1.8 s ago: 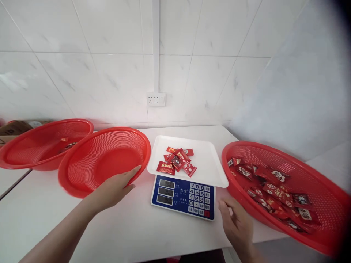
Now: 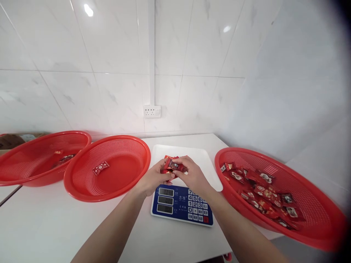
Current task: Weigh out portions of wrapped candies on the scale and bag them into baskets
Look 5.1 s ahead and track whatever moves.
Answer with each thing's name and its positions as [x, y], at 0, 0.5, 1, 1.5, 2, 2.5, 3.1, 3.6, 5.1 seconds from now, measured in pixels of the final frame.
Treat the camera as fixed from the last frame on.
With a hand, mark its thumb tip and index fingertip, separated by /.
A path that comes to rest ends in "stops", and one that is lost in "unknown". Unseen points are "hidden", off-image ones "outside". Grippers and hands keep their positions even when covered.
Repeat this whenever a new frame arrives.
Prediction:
pair of small red and gold candies: [171, 166] [145, 160] [125, 155] stops
small bunch of red candy packets: [176, 163] [175, 164] [181, 162] [158, 169] [143, 167] [129, 165] stops
pair of small red and white candies: hidden hidden hidden [176, 160] [174, 158] [168, 159] hidden hidden hidden
left hand: [177, 172]/[176, 163] [143, 160]/[141, 154] [171, 164]/[172, 161] [160, 163]/[158, 162] [142, 173]/[138, 161] [146, 182]/[148, 172] [133, 179]/[143, 172] [148, 177]/[149, 168] [148, 186]/[150, 181]
right hand: [176, 171]/[171, 163] [182, 166]/[180, 160] [187, 164]/[185, 159] [173, 168]/[171, 161] [181, 161]/[176, 153] [172, 160]/[168, 158] [172, 163]/[170, 150] [248, 184]/[246, 169] [273, 216]/[260, 190]

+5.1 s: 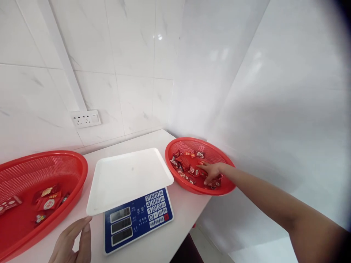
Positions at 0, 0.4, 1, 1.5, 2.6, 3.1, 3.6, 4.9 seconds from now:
handful of small wrapped candies: [202, 169] [201, 166] [156, 156] [125, 179] [120, 184] stops
left hand: [89, 227]/[90, 218] [87, 225]/[88, 218] [85, 226]/[89, 219] [79, 227]/[85, 219] [78, 224]/[80, 217] [78, 224]/[79, 217] [79, 224]/[81, 217] [79, 226]/[83, 219]
right hand: [208, 184]/[198, 167] [204, 173]/[203, 171] [157, 158]/[155, 155] [134, 169]/[129, 163] unknown

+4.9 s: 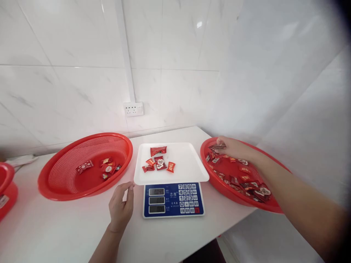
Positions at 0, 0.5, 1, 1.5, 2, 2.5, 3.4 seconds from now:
pair of dark red candy packets: [218, 148] [180, 156] [174, 164] stops
left hand: [130, 187]/[133, 184] [130, 188]/[133, 184] [129, 188]/[132, 184] [130, 187]/[129, 182] [151, 191]/[152, 183] [158, 174]/[158, 175] [173, 159]/[170, 151]
right hand: [214, 150]/[217, 148] [182, 158]/[184, 156] [191, 162]/[187, 157] [209, 199]/[208, 197] [208, 193]/[206, 190] [210, 193]/[207, 190] [212, 194]/[207, 193]

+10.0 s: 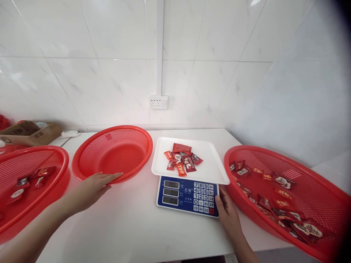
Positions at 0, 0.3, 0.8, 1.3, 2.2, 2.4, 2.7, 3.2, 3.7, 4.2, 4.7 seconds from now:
small orange-red candy: [181, 169] [181, 169] [182, 167] [162, 169] [125, 174] stops
small dark red candy: [171, 165] [171, 165] [171, 165] [171, 165] [170, 168] [169, 163] [130, 151] [100, 165] stops
small orange-red candy: [169, 155] [169, 155] [169, 155] [169, 155] [169, 155] [169, 155] [169, 155] [167, 153] [118, 170] stops
red candy with white label: [178, 158] [178, 158] [178, 158] [178, 158] [178, 158] [178, 158] [178, 158] [178, 158] [178, 158] [175, 159] [154, 155]
left hand: [111, 184]/[121, 173] [130, 183]/[134, 174] [150, 175]/[152, 171] [153, 178]/[156, 174] [154, 179]/[157, 176] stops
right hand: [216, 195]/[215, 184] [219, 195]/[217, 185] [179, 168]/[181, 169] [184, 167]/[186, 169] [172, 167]/[167, 168] [167, 164]/[165, 165] [160, 143]/[159, 137] [165, 154]/[166, 151] [173, 163]/[176, 162] [172, 165]/[178, 164] [178, 161]/[179, 163]

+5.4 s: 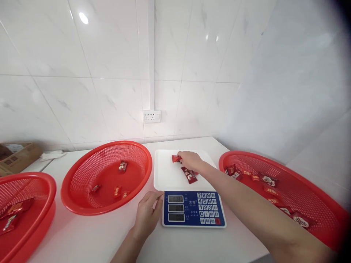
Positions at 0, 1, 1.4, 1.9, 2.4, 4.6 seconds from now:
long red packet with gold lettering: [178, 159] [168, 199] [169, 197] [120, 176] stops
pair of dark red candy packets: [190, 174] [190, 174] [190, 174] [190, 174] [181, 173] hidden
left hand: [161, 198]/[165, 195] [155, 191]/[157, 194] [149, 189]/[154, 198] [150, 189]/[157, 195] [154, 190]/[158, 200] unknown
right hand: [181, 161]/[178, 160] [167, 197]/[167, 197] [163, 183]/[172, 190] [180, 170]/[179, 158] [181, 171]/[179, 167] unknown

